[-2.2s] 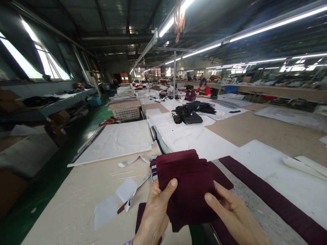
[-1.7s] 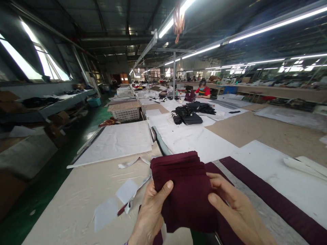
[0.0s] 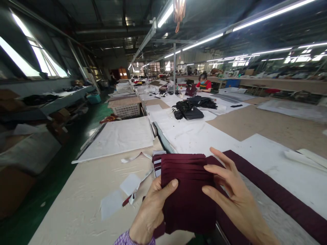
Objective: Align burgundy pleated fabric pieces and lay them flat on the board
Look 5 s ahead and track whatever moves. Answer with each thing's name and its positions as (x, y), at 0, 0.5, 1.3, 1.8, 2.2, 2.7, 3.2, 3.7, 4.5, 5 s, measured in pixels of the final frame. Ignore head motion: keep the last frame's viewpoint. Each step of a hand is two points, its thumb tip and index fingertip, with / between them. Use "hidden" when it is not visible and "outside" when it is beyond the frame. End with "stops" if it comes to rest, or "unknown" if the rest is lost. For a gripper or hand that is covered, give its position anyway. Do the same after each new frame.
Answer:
burgundy fanned fabric stack: (188, 192) (184, 189) (184, 184) (185, 184) (197, 188) (273, 230) (229, 177) (226, 178) (224, 178) (224, 175)
left hand: (180, 180)/(181, 175) (176, 178)/(178, 172) (177, 176)/(177, 169) (178, 176)/(179, 172) (192, 176)/(192, 172) (211, 175)/(210, 174) (213, 176)/(214, 171) (210, 173)/(211, 169) (212, 174)/(215, 168) (216, 176)/(218, 172)
right hand: (205, 183)/(203, 171) (199, 183)/(197, 179) (198, 182)/(200, 190) (197, 179)/(194, 169) (207, 175)/(204, 174) (275, 213)/(276, 217) (230, 168)/(229, 171) (225, 170)/(227, 171) (225, 170)/(228, 171) (230, 171)/(233, 168)

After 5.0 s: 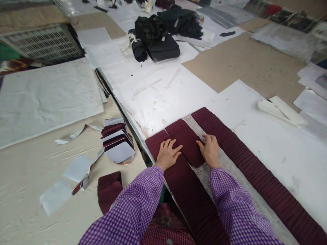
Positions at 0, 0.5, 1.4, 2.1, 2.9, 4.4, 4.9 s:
right hand: (198, 141)/(202, 136) (195, 153)/(197, 148) (193, 138)/(194, 135) (202, 148)/(207, 151) (203, 147)/(207, 145) (177, 146)/(182, 136) (174, 163)/(185, 145)

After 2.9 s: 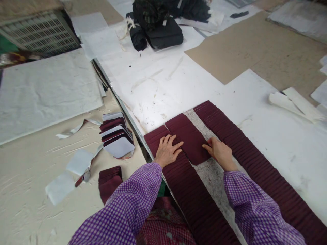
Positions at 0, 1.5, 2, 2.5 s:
right hand: (204, 144)/(209, 142) (177, 143)/(182, 132) (172, 161)/(184, 143) (177, 220)/(193, 190)

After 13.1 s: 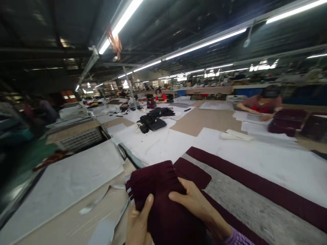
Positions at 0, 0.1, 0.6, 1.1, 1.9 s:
burgundy fanned fabric stack: (163, 204) (166, 209) (159, 201) (159, 210) (153, 210)
left hand: (150, 195)/(150, 189) (149, 194)/(151, 189) (150, 194)/(150, 190) (148, 197)/(146, 191) (145, 204)/(146, 198)
right hand: (170, 194)/(166, 189) (169, 191)/(165, 187) (163, 192)/(161, 187) (166, 189)/(170, 168) (164, 193)/(162, 178)

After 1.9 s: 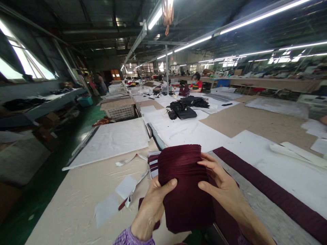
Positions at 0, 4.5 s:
burgundy fanned fabric stack: (185, 189) (205, 198)
left hand: (179, 180)/(179, 175) (192, 185)/(190, 179)
right hand: (198, 180)/(197, 165) (212, 184)/(208, 176)

